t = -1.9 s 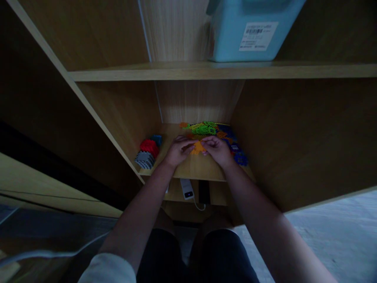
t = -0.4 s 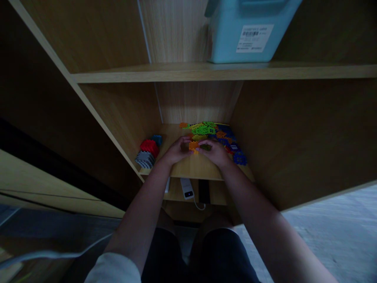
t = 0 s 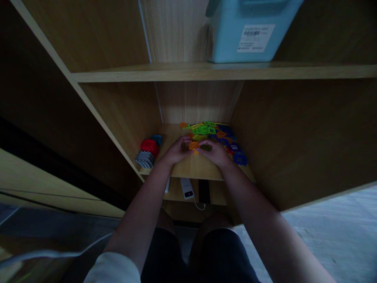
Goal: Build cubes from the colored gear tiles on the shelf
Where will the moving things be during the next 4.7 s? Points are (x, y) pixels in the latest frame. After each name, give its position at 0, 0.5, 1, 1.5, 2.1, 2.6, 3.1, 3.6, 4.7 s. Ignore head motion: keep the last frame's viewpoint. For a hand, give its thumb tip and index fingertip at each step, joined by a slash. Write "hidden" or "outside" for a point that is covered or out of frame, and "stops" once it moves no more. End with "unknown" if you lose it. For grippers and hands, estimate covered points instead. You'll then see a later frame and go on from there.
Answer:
orange gear tile: (221, 134) (221, 134) (221, 134) (221, 134) (221, 134) (221, 134) (221, 134) (224, 136) (218, 126)
left hand: (194, 152)/(191, 140) (194, 152)/(191, 140) (194, 152)/(191, 140) (194, 152)/(191, 140) (194, 151)/(191, 140) (194, 151)/(191, 140) (194, 150)/(191, 141) (194, 151)/(191, 140) (190, 141)/(188, 137)
right hand: (197, 148)/(198, 147) (197, 148)/(198, 147) (198, 146)/(199, 145) (220, 142)/(220, 141) (218, 141)/(220, 141) (219, 141)/(221, 142) (212, 141)/(216, 139) (213, 142)/(220, 138) (222, 133)/(222, 129)

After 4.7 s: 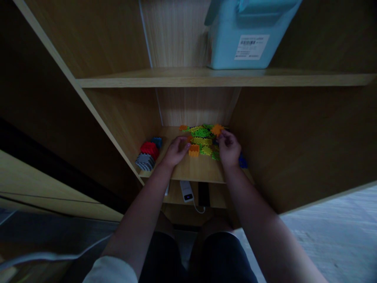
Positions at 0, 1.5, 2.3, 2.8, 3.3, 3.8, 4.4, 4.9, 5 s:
orange gear tile: (217, 130) (197, 148) (196, 146) stops
left hand: (189, 144)/(187, 140) (195, 149)/(197, 148) (195, 148)/(194, 148) (194, 148)/(195, 147) (187, 150)/(188, 139) (193, 154)/(191, 142) stops
right hand: (221, 136)/(221, 132) (199, 150)/(200, 145) (201, 147)/(199, 146) (200, 149)/(198, 145) (200, 149)/(201, 144) (197, 150)/(199, 147) (197, 152)/(199, 149) (197, 151)/(199, 148) (200, 148)/(201, 147)

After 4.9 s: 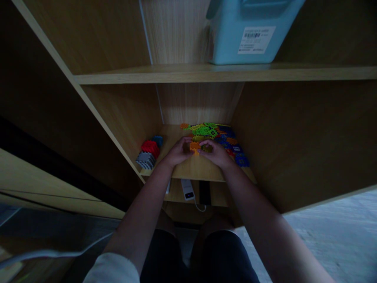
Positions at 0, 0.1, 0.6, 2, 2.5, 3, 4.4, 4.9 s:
orange gear tile: (232, 141) (232, 141) hidden (199, 145) (197, 147) (197, 147) (195, 143) (195, 145)
left hand: (195, 152)/(192, 140) (195, 152)/(192, 140) (192, 150)/(191, 140) (197, 147)/(197, 146) (198, 148)/(198, 147) (197, 148)/(198, 146) (194, 152)/(191, 138) (195, 151)/(191, 138)
right hand: (198, 149)/(200, 146) (201, 146)/(202, 145) (219, 143)/(227, 140) (201, 147)/(201, 142) (202, 146)/(201, 144) (201, 148)/(200, 145) (199, 147)/(202, 145) (198, 148)/(201, 145)

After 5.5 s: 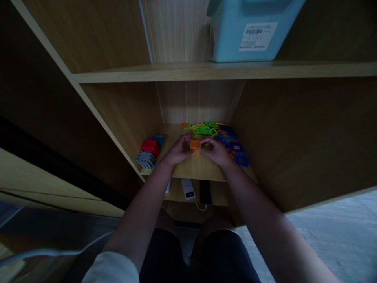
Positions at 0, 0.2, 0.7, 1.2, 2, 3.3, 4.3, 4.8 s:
orange gear tile: hidden hidden (222, 132) (220, 129) (199, 135) (196, 141) stops
left hand: (195, 151)/(192, 138) (196, 151)/(192, 137) (182, 135)/(185, 137) (183, 135)/(186, 137) (194, 142)/(193, 134) (195, 149)/(190, 136) (196, 150)/(191, 137) (185, 144)/(187, 135)
right hand: (198, 148)/(200, 144) (198, 148)/(200, 144) (220, 135)/(217, 136) (218, 136)/(216, 134) (205, 140)/(201, 136) (199, 145)/(201, 141) (198, 147)/(200, 142) (207, 138)/(206, 140)

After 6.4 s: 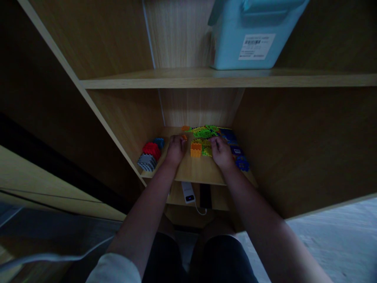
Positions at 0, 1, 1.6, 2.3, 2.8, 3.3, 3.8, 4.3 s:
orange gear tile: (184, 138) (199, 145) (198, 146) stops
left hand: (183, 141)/(184, 141) (195, 148)/(196, 145) (197, 148)/(196, 146) (195, 148)/(196, 147) (197, 149)/(197, 147) (194, 148)/(196, 147) (191, 148)/(190, 136) (195, 152)/(191, 140)
right hand: (212, 140)/(208, 143) (200, 148)/(199, 144) (203, 147)/(200, 146) (201, 148)/(201, 146) (204, 145)/(199, 144) (200, 150)/(199, 147) (202, 146)/(203, 144) (200, 149)/(201, 146)

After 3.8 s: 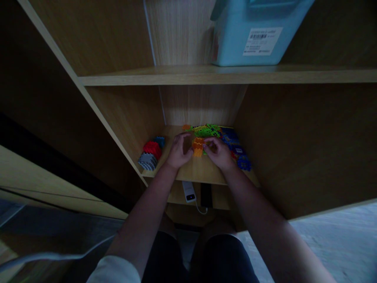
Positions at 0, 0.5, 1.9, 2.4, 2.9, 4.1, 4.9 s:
orange gear tile: (186, 127) (186, 127) (186, 127) (186, 127) (185, 126) (200, 140) (202, 141)
left hand: (192, 147)/(191, 135) (196, 151)/(192, 139) (182, 146)/(185, 139) unknown
right hand: (203, 145)/(204, 143) (201, 148)/(202, 145) (222, 136)/(217, 140) (224, 135)/(218, 140) (223, 135)/(216, 139) (202, 145)/(200, 144) (204, 145)/(202, 141)

